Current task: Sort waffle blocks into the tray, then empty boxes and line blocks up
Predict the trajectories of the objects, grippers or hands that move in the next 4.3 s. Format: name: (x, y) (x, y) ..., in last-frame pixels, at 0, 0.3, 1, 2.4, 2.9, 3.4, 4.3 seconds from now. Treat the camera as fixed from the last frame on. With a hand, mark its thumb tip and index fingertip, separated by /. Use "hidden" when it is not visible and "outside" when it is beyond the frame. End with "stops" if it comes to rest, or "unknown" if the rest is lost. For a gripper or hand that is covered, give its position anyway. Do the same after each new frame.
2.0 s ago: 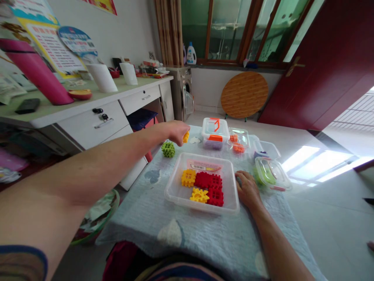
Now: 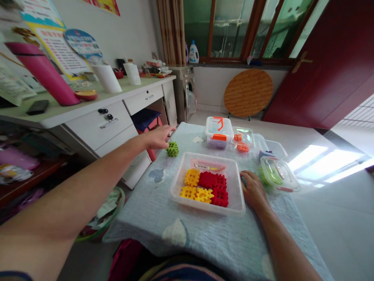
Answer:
stack of green waffle blocks: (172, 147) (173, 149) (174, 145) (224, 183) (222, 182) stops
left hand: (168, 146)/(177, 133) (167, 159)/(178, 140) (170, 152)/(174, 145) (219, 193)/(221, 178) (217, 189)/(223, 174) (205, 189)/(213, 171) (206, 181)/(218, 173)

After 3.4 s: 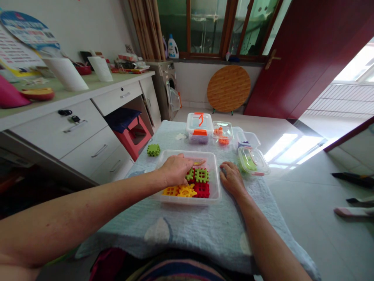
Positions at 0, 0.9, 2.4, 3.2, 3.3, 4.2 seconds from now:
stack of green waffle blocks: (153, 149) (153, 149) (157, 150) (176, 158) (180, 170) (178, 173)
left hand: (186, 185)/(195, 166) (186, 176)/(198, 168) (151, 157)/(158, 150) (173, 168)/(179, 156) (174, 176)/(181, 166) (173, 181)/(181, 169)

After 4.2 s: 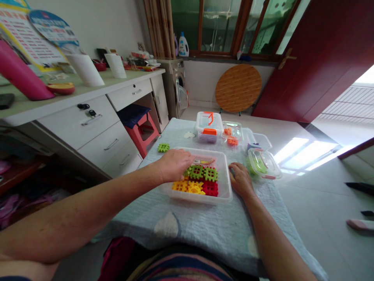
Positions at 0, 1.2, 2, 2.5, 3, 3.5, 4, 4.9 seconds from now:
stack of green waffle blocks: (188, 170) (206, 181) (210, 190) stops
small stack of green waffle blocks: (164, 148) (164, 148) (164, 148) (164, 146) (198, 174) (199, 186) stops
left hand: (183, 178)/(191, 166) (201, 185)/(202, 187) (162, 147)/(170, 138) (161, 150)/(165, 145) (192, 182)/(204, 171) (195, 192)/(198, 184) stops

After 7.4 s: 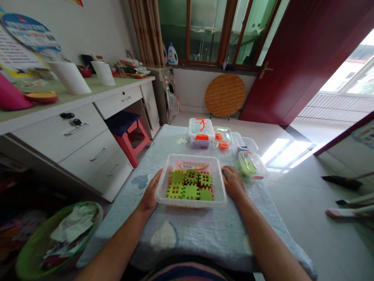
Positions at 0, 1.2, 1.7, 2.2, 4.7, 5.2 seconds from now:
clear plastic tray: (192, 180) (193, 182) (184, 180) (173, 183) (190, 166) (155, 145)
stack of green waffle blocks: (205, 180) (205, 180) (197, 186) hidden hidden hidden
stack of green waffle blocks: (205, 195) (205, 195) (186, 200) (166, 204) hidden hidden
small stack of green waffle blocks: (175, 190) (176, 191) (168, 179) (161, 175) hidden hidden
red waffle blocks: hidden hidden hidden (183, 192) (196, 198) (189, 191)
left hand: (165, 175)/(169, 168) (170, 206)/(170, 181) (156, 178)/(157, 169) (143, 189)/(153, 178) (182, 195)/(193, 173) (155, 163)/(138, 145)

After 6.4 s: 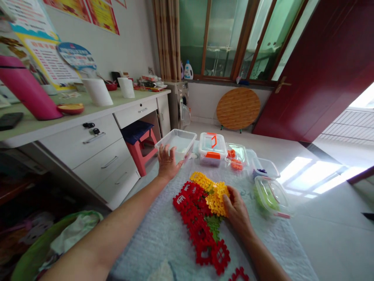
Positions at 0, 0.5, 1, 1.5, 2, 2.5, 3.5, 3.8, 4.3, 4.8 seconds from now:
clear plastic tray: (176, 147) (175, 137) (179, 135) stops
clear box with orange latches: (212, 151) (212, 151) (212, 151) (213, 151) (204, 156) (208, 184) (205, 188) (205, 189) (202, 187) (188, 184)
clear lid with orange handle: (213, 143) (213, 143) (213, 143) (213, 142) (205, 146) (208, 176) (205, 177) (205, 177) (209, 167) (256, 176)
yellow waffle blocks: (212, 193) (215, 193) (216, 186) (238, 222) stops
blue and purple waffle blocks: hidden hidden hidden hidden hidden (215, 194) (204, 204) (204, 207) (200, 196) (189, 190)
left hand: (182, 160)/(176, 149) (183, 149)/(178, 142) (186, 144)/(180, 137) (208, 159)/(212, 152) (193, 156)/(197, 154) (177, 180)/(183, 181) (180, 183)/(182, 168) (181, 202)/(172, 166) (197, 205)/(176, 166) (171, 205)/(166, 163)
right hand: (224, 195)/(224, 188) (228, 190)/(225, 188) (227, 191)/(224, 190) (227, 191)/(224, 191) (229, 192)/(226, 188) (248, 168)/(236, 168) (233, 182)/(230, 185) (233, 167)/(232, 162) (218, 168)/(218, 172) (257, 184)/(253, 181)

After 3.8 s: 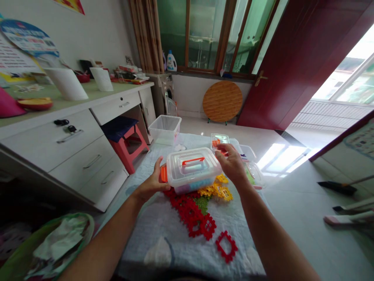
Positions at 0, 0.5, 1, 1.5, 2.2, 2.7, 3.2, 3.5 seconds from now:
clear box with orange latches: (193, 173) (191, 172) (176, 169) (182, 176) (158, 160) (180, 172) (187, 178) (184, 179)
clear lid with orange handle: (193, 164) (195, 154) (236, 158) (226, 168) (222, 169) (226, 161) (190, 168) (185, 169)
blue and purple waffle blocks: (192, 185) (188, 177) (176, 168) (200, 187) (208, 202) stops
left hand: (171, 187)/(161, 157) (186, 187)/(165, 157) (162, 189)/(155, 152) (163, 188)/(187, 181) (148, 176)/(152, 157) (167, 195)/(157, 160) (174, 199)/(177, 181) (166, 199)/(176, 178)
right hand: (216, 152)/(215, 148) (203, 154)/(203, 157) (236, 164)/(233, 163) (227, 174)/(224, 172) (227, 174)/(222, 174) (233, 167)/(228, 165) (202, 165)/(198, 169) (195, 166)/(192, 171)

